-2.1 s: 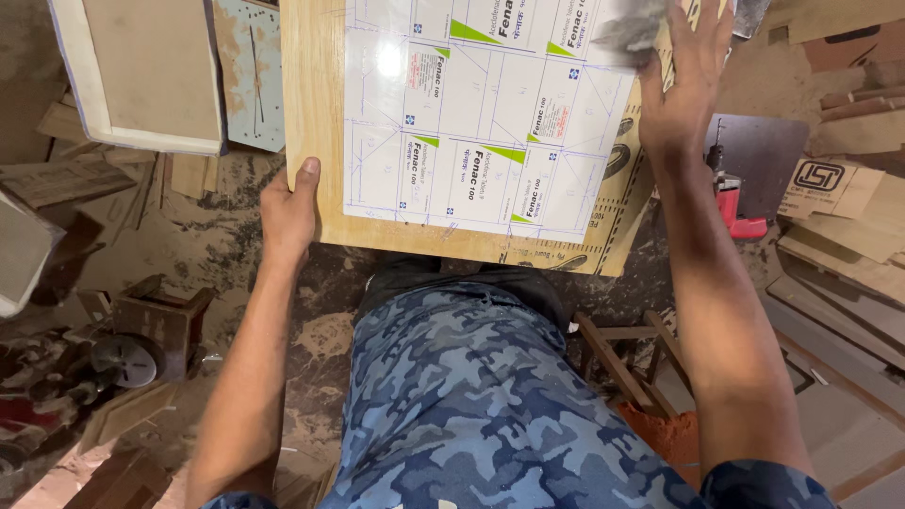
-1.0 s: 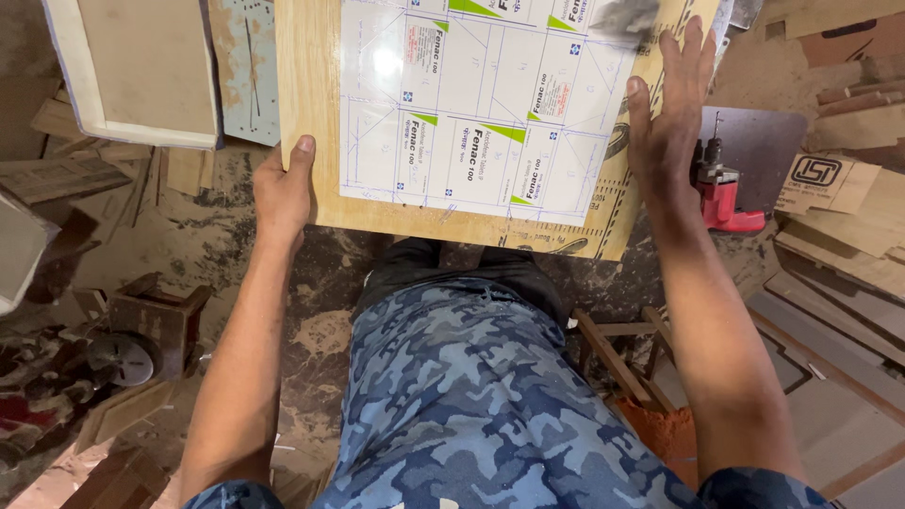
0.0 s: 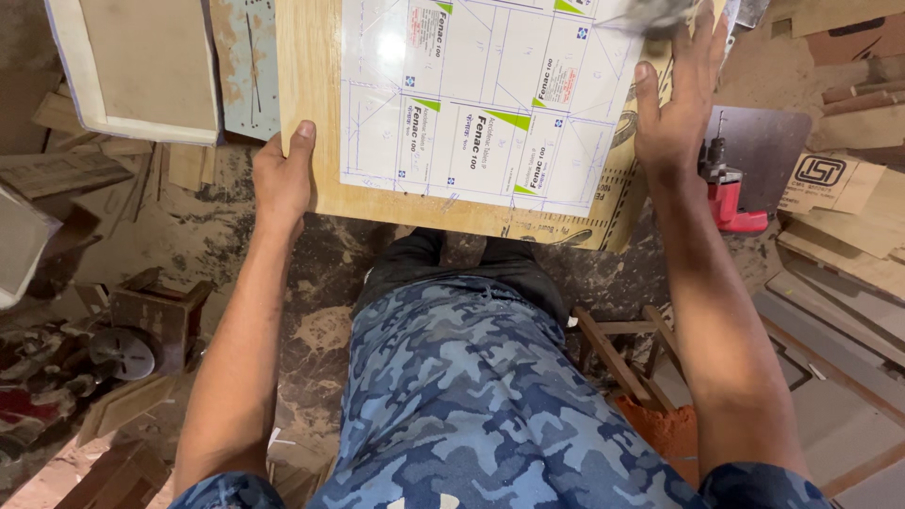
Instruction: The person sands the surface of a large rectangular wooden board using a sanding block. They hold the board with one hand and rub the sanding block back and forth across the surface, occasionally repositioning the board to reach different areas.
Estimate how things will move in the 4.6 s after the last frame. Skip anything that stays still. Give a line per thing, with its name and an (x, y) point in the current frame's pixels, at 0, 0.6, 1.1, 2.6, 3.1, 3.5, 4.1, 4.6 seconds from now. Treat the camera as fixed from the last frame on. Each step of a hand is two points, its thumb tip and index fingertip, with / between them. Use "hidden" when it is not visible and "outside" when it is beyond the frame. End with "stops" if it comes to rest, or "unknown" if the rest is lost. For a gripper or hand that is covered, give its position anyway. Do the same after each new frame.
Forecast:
left hand: (305, 127)/(313, 131) (304, 124)/(314, 128) (303, 119)/(311, 124) (302, 108)/(311, 112) (300, 102)/(308, 108) (300, 98)/(306, 106) (296, 79)/(305, 92) (299, 76)/(308, 89)
right hand: (641, 68)/(676, 22) (641, 61)/(687, 5) (647, 60)/(699, 3) (656, 56)/(674, 8) (651, 43)/(656, 14) (657, 52)/outside (618, 164)/(641, 131) (618, 157)/(642, 121)

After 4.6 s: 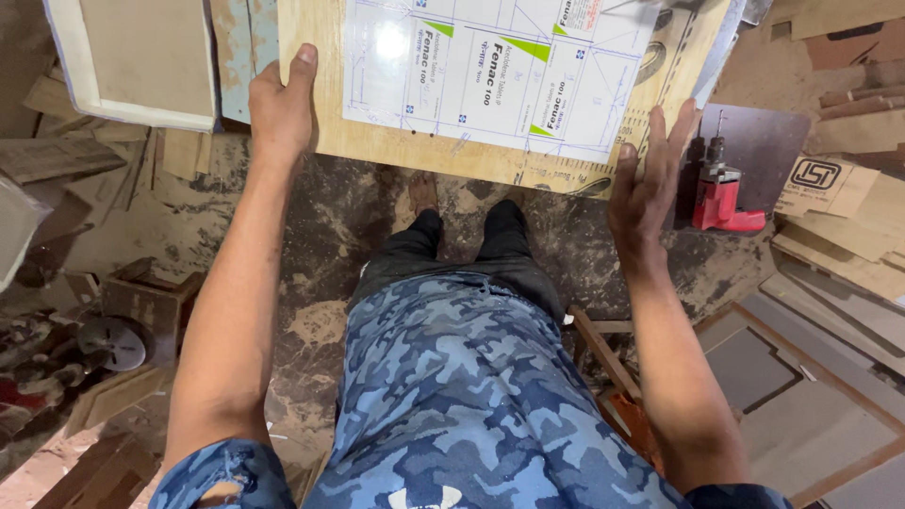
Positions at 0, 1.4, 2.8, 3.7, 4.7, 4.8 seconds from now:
left hand: (307, 51)/(314, 67) (303, 40)/(313, 53) (296, 43)/(302, 58) (301, 19)/(309, 38) (297, 13)/(309, 33) (298, 10)/(312, 29)
right hand: (629, 147)/(655, 111) (631, 139)/(657, 105) (628, 136)/(655, 97) (633, 127)/(658, 92) (639, 117)/(663, 80) (639, 117)/(664, 80)

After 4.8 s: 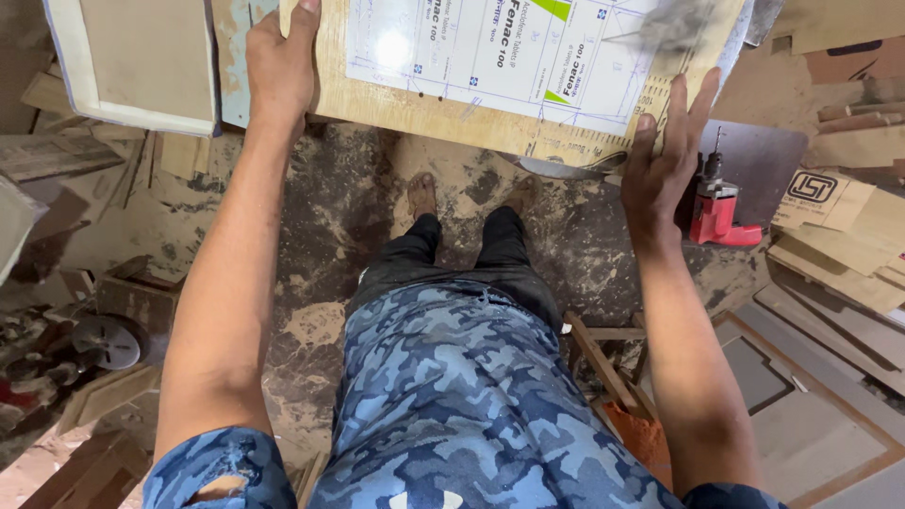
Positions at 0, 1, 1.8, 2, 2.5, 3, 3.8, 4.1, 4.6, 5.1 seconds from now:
wooden board with white printed carton template: (503, 47) (509, 47) (510, 45) (511, 44) (515, 35) (517, 33) (511, 32) (517, 16) (508, 25) (508, 26)
left hand: (308, 2)/(321, 23) outside/(319, 16) outside outside/(311, 1) outside outside outside outside outside outside
right hand: (651, 118)/(677, 80) (658, 107)/(685, 67) (663, 106)/(689, 67) (663, 102)/(691, 64) (664, 97)/(690, 59) (664, 90)/(690, 52) (664, 87)/(698, 44) (665, 93)/(694, 52) (668, 72)/(691, 46) (666, 78)/(700, 34)

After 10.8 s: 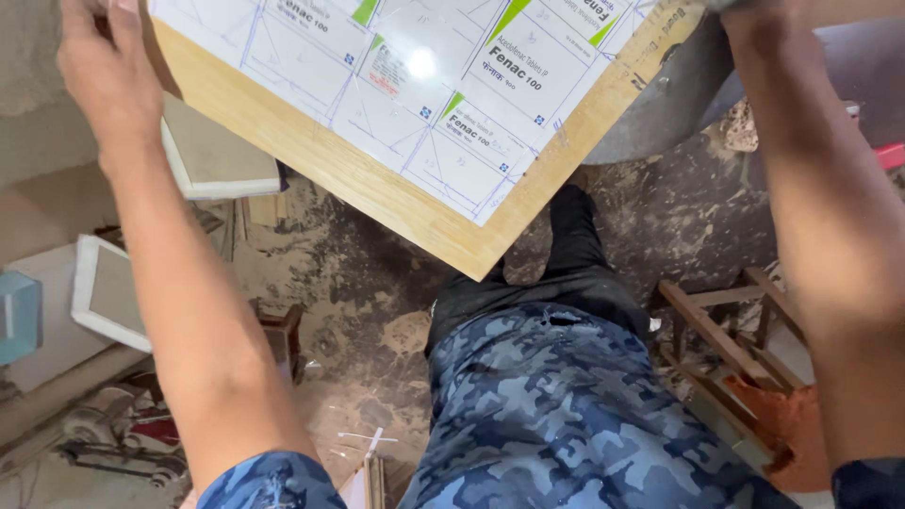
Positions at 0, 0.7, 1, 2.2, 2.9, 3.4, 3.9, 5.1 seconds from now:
wooden board with white printed carton template: (417, 71) (441, 97) (440, 97) (449, 97) (447, 93) (446, 94) (443, 89) (440, 83)
left hand: (129, 19)/(109, 16) (268, 205)/(271, 206) (280, 213)/(283, 216) (285, 221)/(291, 222) (280, 207)/(288, 215) (282, 205)/(289, 213) (279, 202)/(289, 213) (278, 196)/(287, 207)

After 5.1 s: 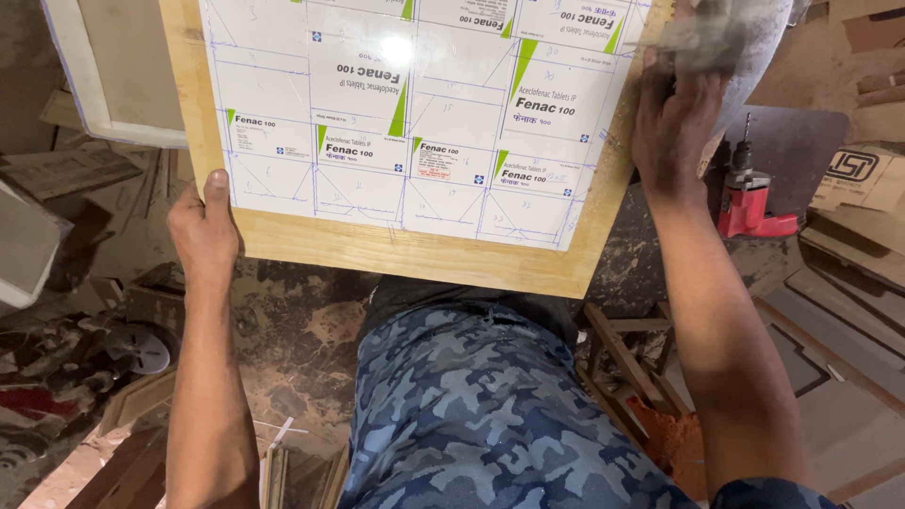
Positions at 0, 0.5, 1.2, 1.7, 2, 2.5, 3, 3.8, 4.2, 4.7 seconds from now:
wooden board with white printed carton template: (417, 91) (420, 87) (419, 92) (430, 99) (442, 102) (468, 104) (461, 101) (493, 45) (554, 41) (563, 67)
left hand: (219, 172)/(227, 184) (228, 187)/(234, 191) (226, 182)/(233, 188) (228, 186)/(234, 190) (236, 192)/(241, 197) (264, 186)/(272, 190) (550, 274)/(547, 210) (357, 224)/(372, 162) (483, 161)/(434, 140) (504, 174)/(466, 95)
right hand: (663, 61)/(665, 43) (658, 54)/(679, 7) (666, 62)/(668, 43) (663, 61)/(664, 35) (659, 75)/(672, 40) (675, 79)/(700, 36) (657, 75)/(699, 30) (685, 78)/(715, 34) (562, 194)/(642, 156) (614, 80)/(652, 39)

